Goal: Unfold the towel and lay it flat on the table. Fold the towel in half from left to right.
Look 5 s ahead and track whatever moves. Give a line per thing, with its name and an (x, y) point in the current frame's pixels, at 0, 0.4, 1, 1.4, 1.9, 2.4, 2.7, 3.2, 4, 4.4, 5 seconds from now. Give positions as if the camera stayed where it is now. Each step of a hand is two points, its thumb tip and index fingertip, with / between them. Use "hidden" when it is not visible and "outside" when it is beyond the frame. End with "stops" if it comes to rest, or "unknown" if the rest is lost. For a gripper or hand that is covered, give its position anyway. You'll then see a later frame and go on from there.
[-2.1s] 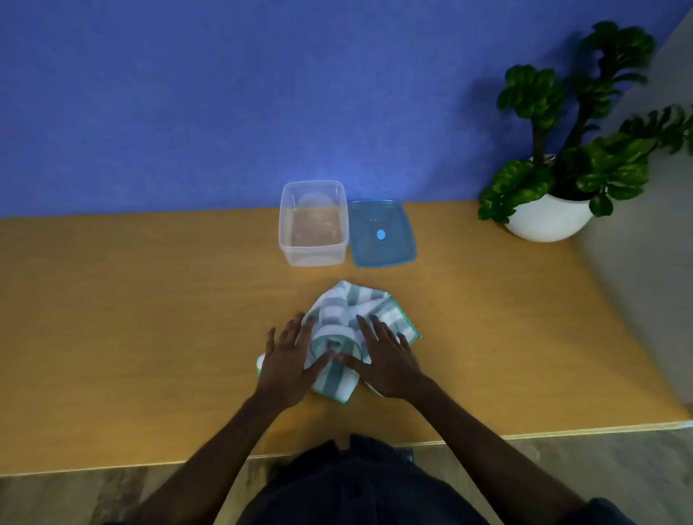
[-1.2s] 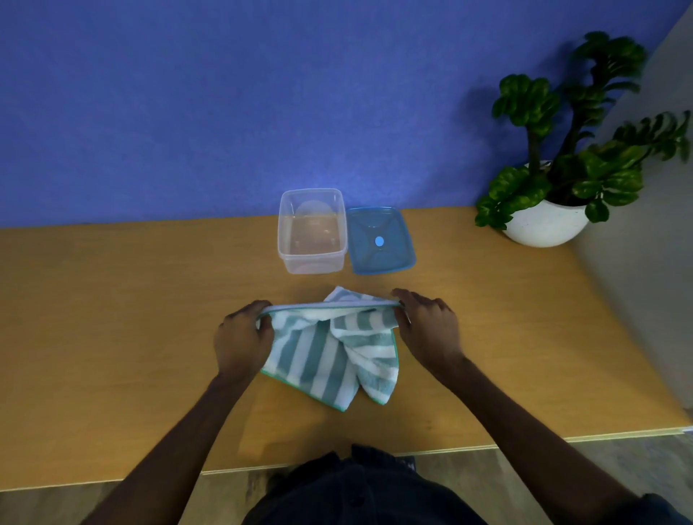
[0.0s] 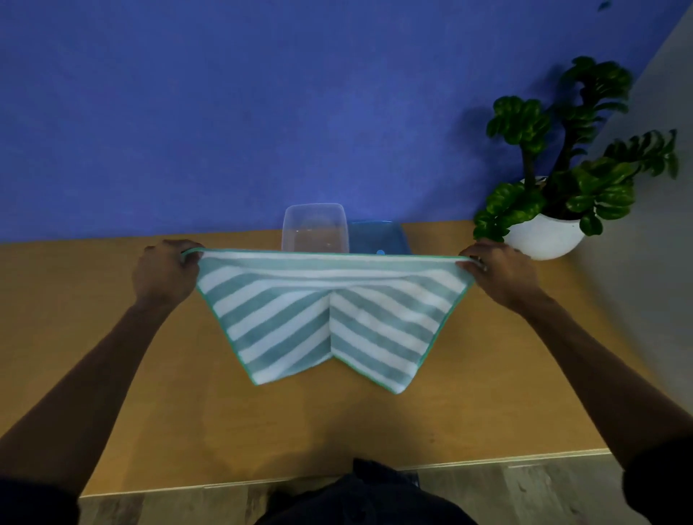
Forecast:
green and white striped towel: (331, 308) (333, 255) (340, 356) (342, 366) (341, 367) (339, 360) (329, 347) (330, 368) (270, 353) (273, 362) (260, 364)
left hand: (196, 254)/(200, 248) (164, 233)/(172, 222) (209, 444)/(226, 427) (233, 446)/(224, 433) (309, 406)/(305, 380) (429, 354)/(413, 359) (447, 304)/(426, 342) (385, 265)/(374, 276) (247, 260)/(243, 270) (227, 293)/(228, 295) (265, 279)/(262, 278)
right hand: (464, 263)/(463, 258) (514, 221)/(511, 218) (496, 407)/(485, 396) (479, 408)/(484, 405) (476, 405)/(482, 407) (470, 402)/(474, 384) (440, 392)/(434, 368) (385, 407)/(378, 386) (207, 444)/(207, 422) (199, 447)/(199, 422) (288, 409)/(280, 400)

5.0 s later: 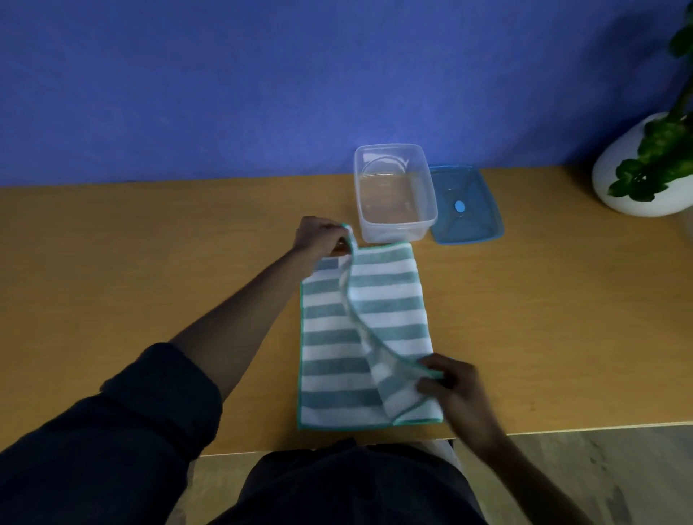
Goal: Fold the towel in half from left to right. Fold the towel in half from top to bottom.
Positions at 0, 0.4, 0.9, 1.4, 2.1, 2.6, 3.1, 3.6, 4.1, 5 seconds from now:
green and white striped towel: (366, 336) (434, 330) (382, 325) (375, 327) (370, 331) (367, 336) (375, 339) (392, 326) (372, 305) (366, 297)
left hand: (349, 237)/(348, 236) (472, 192)/(469, 188) (343, 237)/(340, 235) (317, 244)/(317, 244) (310, 277)/(295, 268) (311, 399)/(284, 392) (316, 426)/(316, 435) (306, 383)/(309, 362) (304, 285)/(303, 283) (312, 266)/(302, 265)
right hand: (414, 388)/(407, 379) (575, 380)/(573, 357) (366, 410)/(350, 392) (327, 423)/(317, 406) (310, 405)/(329, 425) (416, 395)/(421, 370) (442, 404)/(449, 402) (477, 387)/(467, 353) (434, 270)/(430, 272) (415, 259)/(422, 256)

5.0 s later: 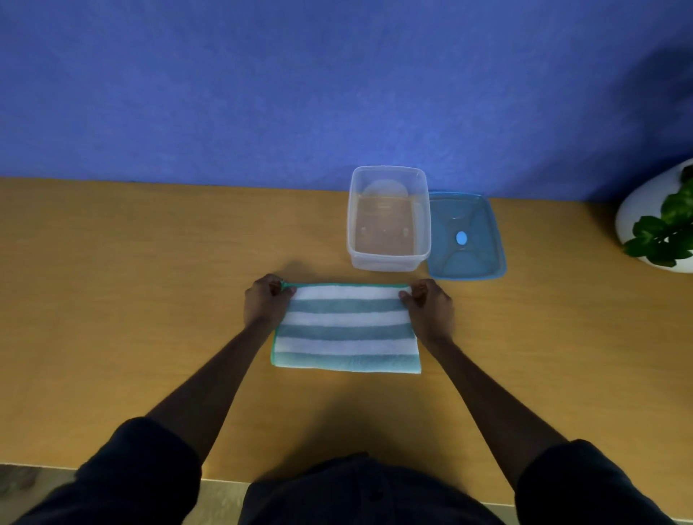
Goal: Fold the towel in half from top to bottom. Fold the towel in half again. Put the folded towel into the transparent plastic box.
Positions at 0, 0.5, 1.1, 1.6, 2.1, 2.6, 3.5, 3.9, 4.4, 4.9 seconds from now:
green and white striped towel: (346, 328) (345, 319) (328, 333) (314, 329) (307, 338) (312, 341) (348, 282) (402, 205) (399, 192) (415, 317)
left hand: (294, 289)/(285, 286) (367, 349)/(362, 333) (427, 306)/(397, 308) (300, 307)/(295, 325) (301, 329)/(280, 298) (305, 337)/(280, 304) (315, 283)/(318, 267) (365, 218)/(372, 210) (363, 199)/(361, 201) (352, 242)/(359, 231)
right hand: (403, 293)/(412, 290) (404, 354)/(417, 359) (382, 359)/(387, 343) (294, 385)/(289, 366) (333, 330)/(346, 297) (333, 336)/(370, 308) (379, 283)/(379, 278) (420, 217)/(421, 221) (414, 202)/(423, 209) (428, 253)/(422, 238)

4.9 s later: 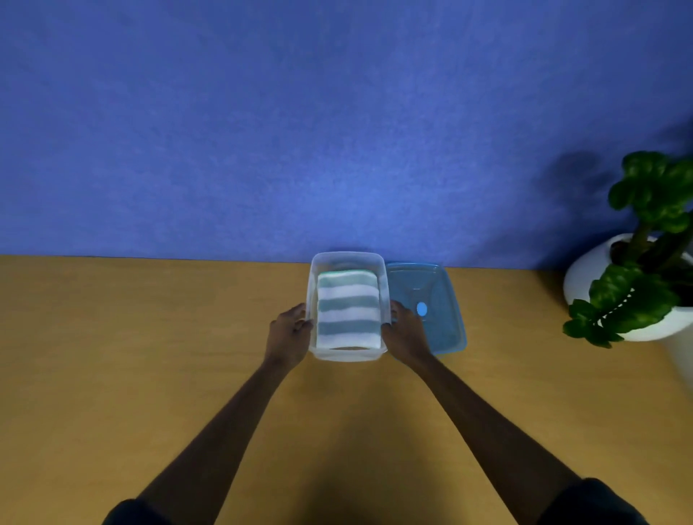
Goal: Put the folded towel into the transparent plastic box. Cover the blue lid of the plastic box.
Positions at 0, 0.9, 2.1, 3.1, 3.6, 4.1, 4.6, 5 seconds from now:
transparent plastic box: (349, 306) (361, 390) (361, 390) (361, 390) (356, 390) (357, 385) (361, 387) (360, 391)
blue plastic lid: (423, 308) (423, 308) (434, 321) (371, 384) (358, 387) stops
left hand: (308, 323)/(316, 310) (310, 420)/(301, 396) (393, 360)/(395, 358) (350, 397)/(328, 367) (337, 406)/(305, 378) (332, 339)/(318, 320) (334, 330)/(330, 322) (334, 330)/(336, 336)
right hand: (386, 330)/(382, 312) (436, 359)/(448, 356) (470, 360)/(471, 340) (389, 403)/(408, 374) (378, 407)/(407, 375) (376, 405)/(406, 371) (392, 329)/(385, 329) (391, 329)/(389, 335)

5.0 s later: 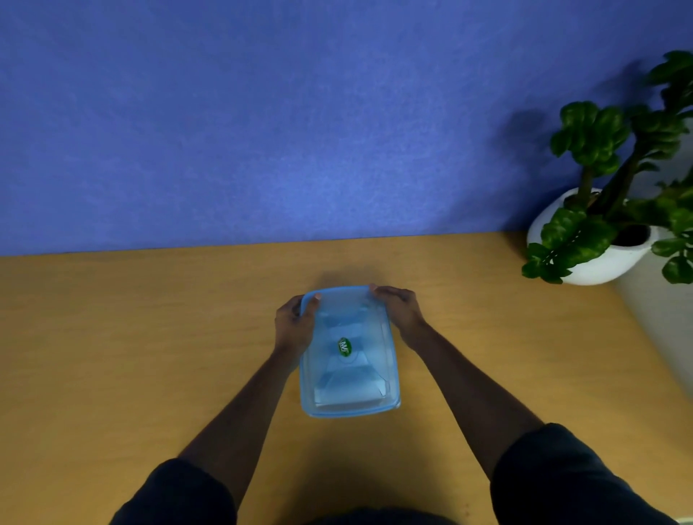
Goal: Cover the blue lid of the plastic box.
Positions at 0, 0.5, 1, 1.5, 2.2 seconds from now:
transparent plastic box: (348, 355) (349, 355) (348, 355) (352, 299) (349, 271)
blue plastic lid: (346, 349) (348, 350) (347, 350) (351, 291) (348, 256)
left hand: (317, 296)/(320, 302) (313, 294)/(307, 293) (310, 382)/(302, 361) (322, 322)/(317, 303) (321, 283)/(317, 268)
right hand: (371, 291)/(368, 296) (378, 292)/(378, 286) (385, 373)/(391, 348) (385, 312)/(391, 291) (376, 269)/(383, 257)

